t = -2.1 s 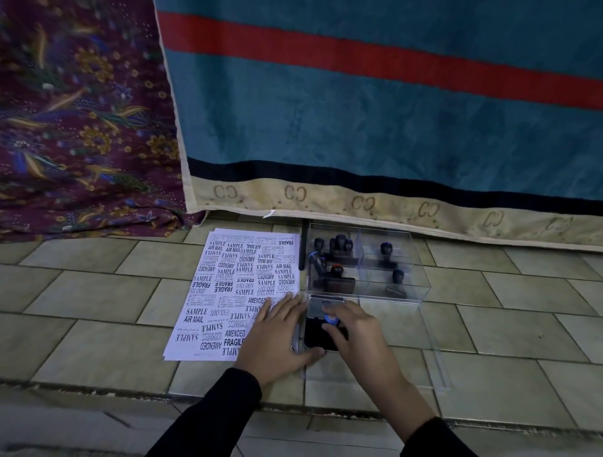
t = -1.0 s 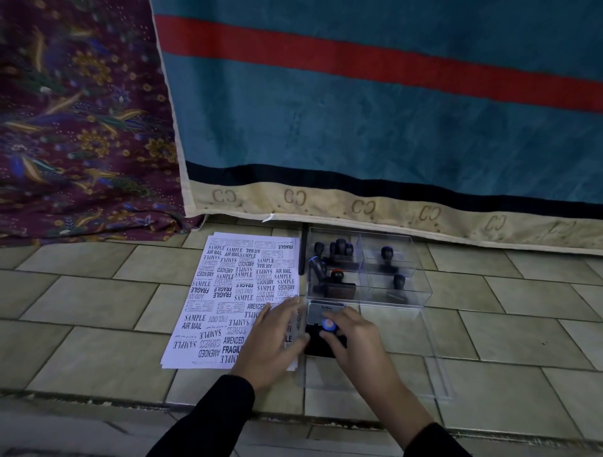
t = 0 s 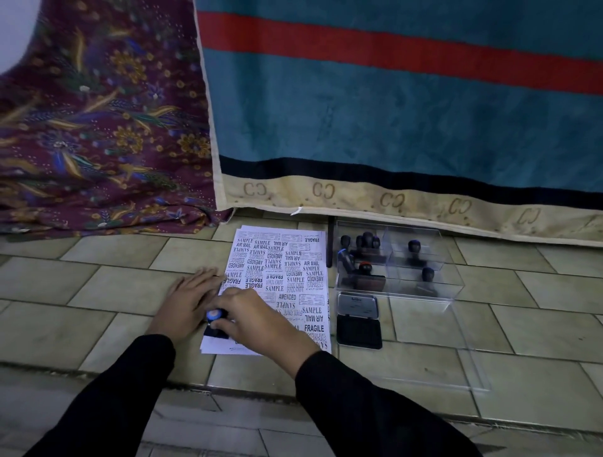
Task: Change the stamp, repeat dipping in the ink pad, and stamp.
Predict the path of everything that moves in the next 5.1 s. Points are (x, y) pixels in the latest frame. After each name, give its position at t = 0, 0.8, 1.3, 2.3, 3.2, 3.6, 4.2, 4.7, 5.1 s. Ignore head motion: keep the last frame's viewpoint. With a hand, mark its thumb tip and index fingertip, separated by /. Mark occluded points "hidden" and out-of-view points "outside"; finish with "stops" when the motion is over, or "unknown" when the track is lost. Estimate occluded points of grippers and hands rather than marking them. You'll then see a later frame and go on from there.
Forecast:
black stamp with light blue top: (215, 322) (214, 331) (258, 287) (398, 248) stops
black stamp with dark blue top: (427, 279) (427, 279) (427, 279) (427, 279) (417, 264) (370, 311) (363, 319) (360, 317) (235, 319)
left hand: (212, 296)/(224, 272) (214, 291)/(225, 271) (212, 291)/(224, 272) (214, 291)/(227, 275) (199, 290)/(220, 267) (347, 341)/(334, 287) (355, 344)/(340, 295) (251, 285)/(256, 270) (218, 293)/(228, 282)
right hand: (218, 316)/(212, 307) (220, 324)/(219, 324) (262, 289)/(261, 272) (425, 236)/(417, 229) (416, 264)/(415, 250) (366, 311)/(363, 296) (358, 315)/(360, 308) (356, 316)/(352, 301) (234, 315)/(233, 301)

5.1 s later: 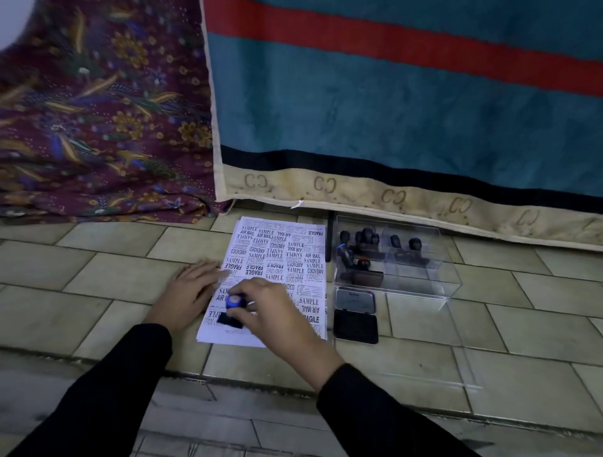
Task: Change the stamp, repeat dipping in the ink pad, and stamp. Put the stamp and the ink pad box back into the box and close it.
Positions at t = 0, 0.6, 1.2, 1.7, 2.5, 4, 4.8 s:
black stamp with dark blue top: (233, 310) (210, 318) (206, 323) (359, 246) (420, 236) (408, 243) (408, 243)
left hand: (216, 283)/(226, 273) (215, 289)/(227, 268) (214, 292)/(227, 266) (214, 277)/(225, 265) (362, 354)/(337, 277) (363, 354)/(340, 283) (323, 278)/(326, 280)
right hand: (232, 306)/(232, 291) (208, 314)/(203, 301) (214, 317)/(207, 311) (350, 246)/(357, 232) (423, 235)/(423, 230) (376, 307)/(380, 307) (359, 331)/(348, 313)

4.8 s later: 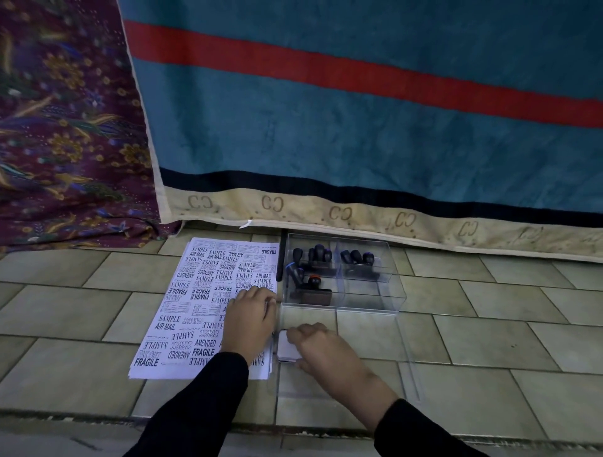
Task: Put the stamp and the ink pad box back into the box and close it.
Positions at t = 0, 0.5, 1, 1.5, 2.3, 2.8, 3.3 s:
ink pad box: (293, 346) (369, 265) (359, 288) stops
clear plastic box lid: (345, 352) (345, 352) (345, 352) (345, 352) (351, 276) (342, 266) (342, 266)
left hand: (271, 299)/(275, 301) (271, 302)/(273, 296) (274, 302)/(275, 296) (279, 300)/(277, 299) (285, 289)/(277, 287) (285, 261)/(290, 258) (287, 268)/(287, 263)
right hand: (305, 353)/(294, 334) (366, 277)/(368, 255) (361, 301)/(359, 288) (392, 290)/(396, 288) (411, 286)/(406, 279) (402, 271)/(393, 267) (397, 276)/(395, 278)

